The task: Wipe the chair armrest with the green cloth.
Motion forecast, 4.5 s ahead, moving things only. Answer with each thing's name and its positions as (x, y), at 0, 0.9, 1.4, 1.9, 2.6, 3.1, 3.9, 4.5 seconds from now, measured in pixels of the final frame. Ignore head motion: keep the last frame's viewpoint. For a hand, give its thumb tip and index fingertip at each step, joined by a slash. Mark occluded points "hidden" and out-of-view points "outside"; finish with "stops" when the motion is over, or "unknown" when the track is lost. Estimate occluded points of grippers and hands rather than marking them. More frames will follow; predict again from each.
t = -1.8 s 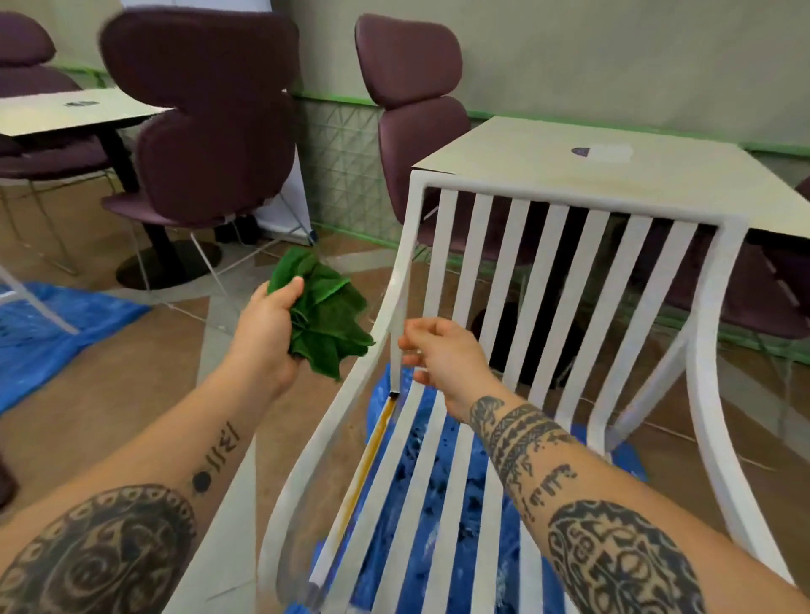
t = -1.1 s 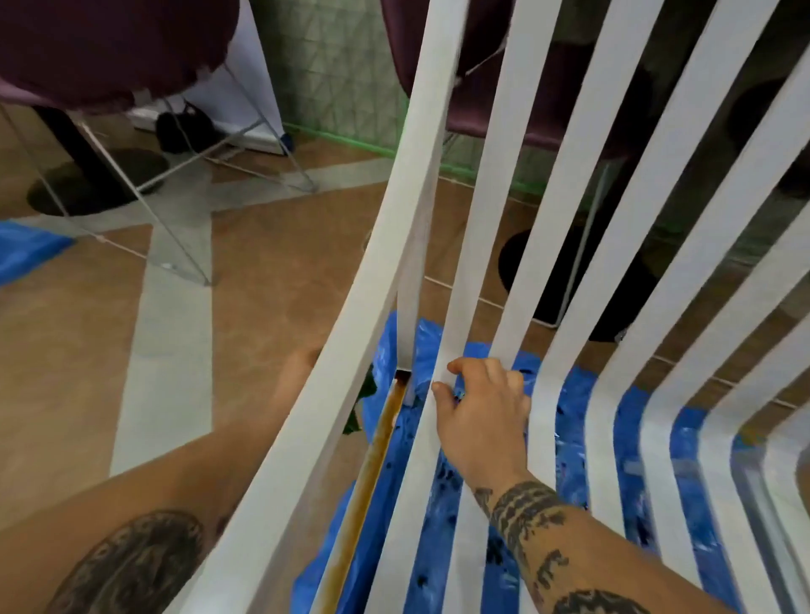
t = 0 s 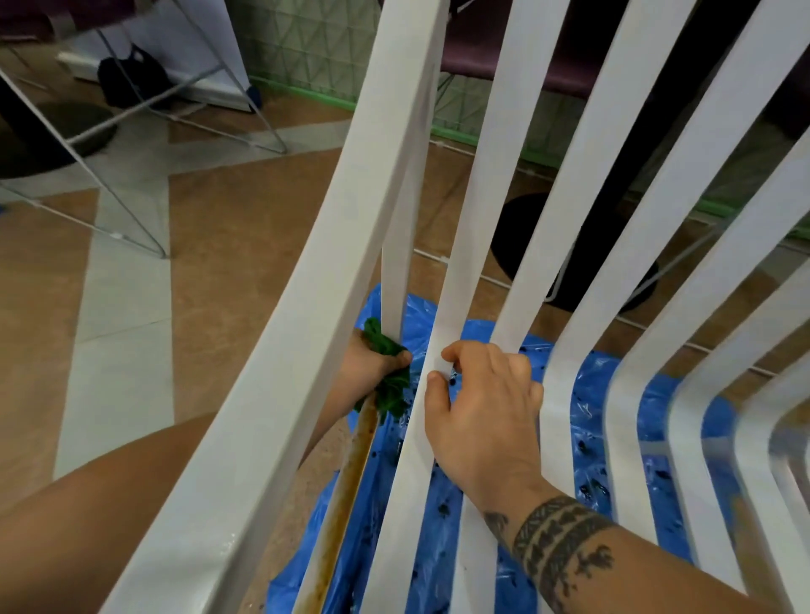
green cloth: (387, 375) (358, 362) (388, 365) (391, 372) (366, 374) (371, 390) (369, 396) (372, 398)
left hand: (413, 352)/(385, 345) (373, 340)/(366, 341) (402, 369)/(381, 366) (402, 356)/(391, 355) (358, 340)/(374, 356) (377, 359)/(390, 386) (419, 368)/(396, 360) (401, 401)/(389, 403)

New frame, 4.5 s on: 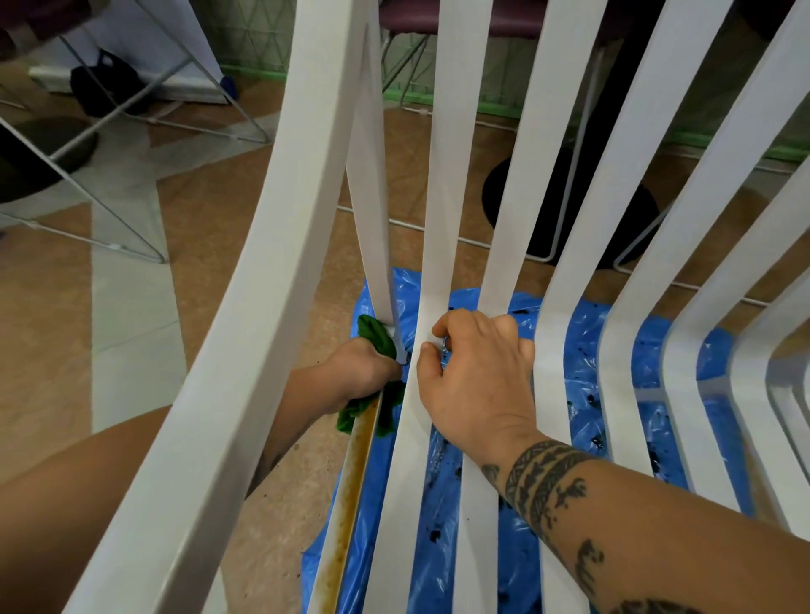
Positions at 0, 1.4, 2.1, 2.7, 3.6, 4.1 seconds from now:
green cloth: (373, 373) (355, 429) (345, 492) (342, 533) outside outside
left hand: (402, 373)/(391, 376) (369, 390)/(362, 370) (355, 456)/(339, 476) (355, 512)/(340, 514) outside outside
right hand: (427, 341)/(435, 337) (430, 341)/(438, 340) (387, 433)/(419, 376) (399, 446)/(436, 389) stops

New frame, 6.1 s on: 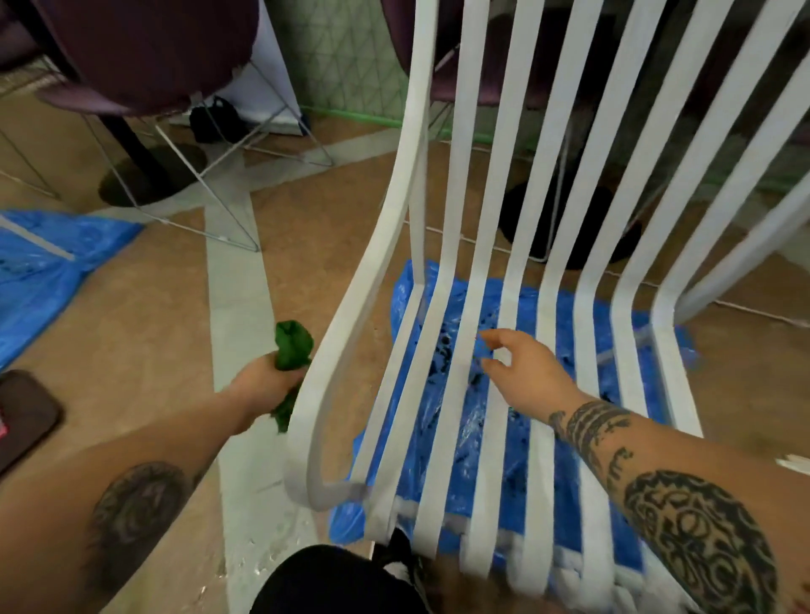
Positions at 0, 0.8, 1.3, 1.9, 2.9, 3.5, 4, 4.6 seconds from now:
green cloth: (291, 365) outside hidden hidden hidden hidden hidden outside

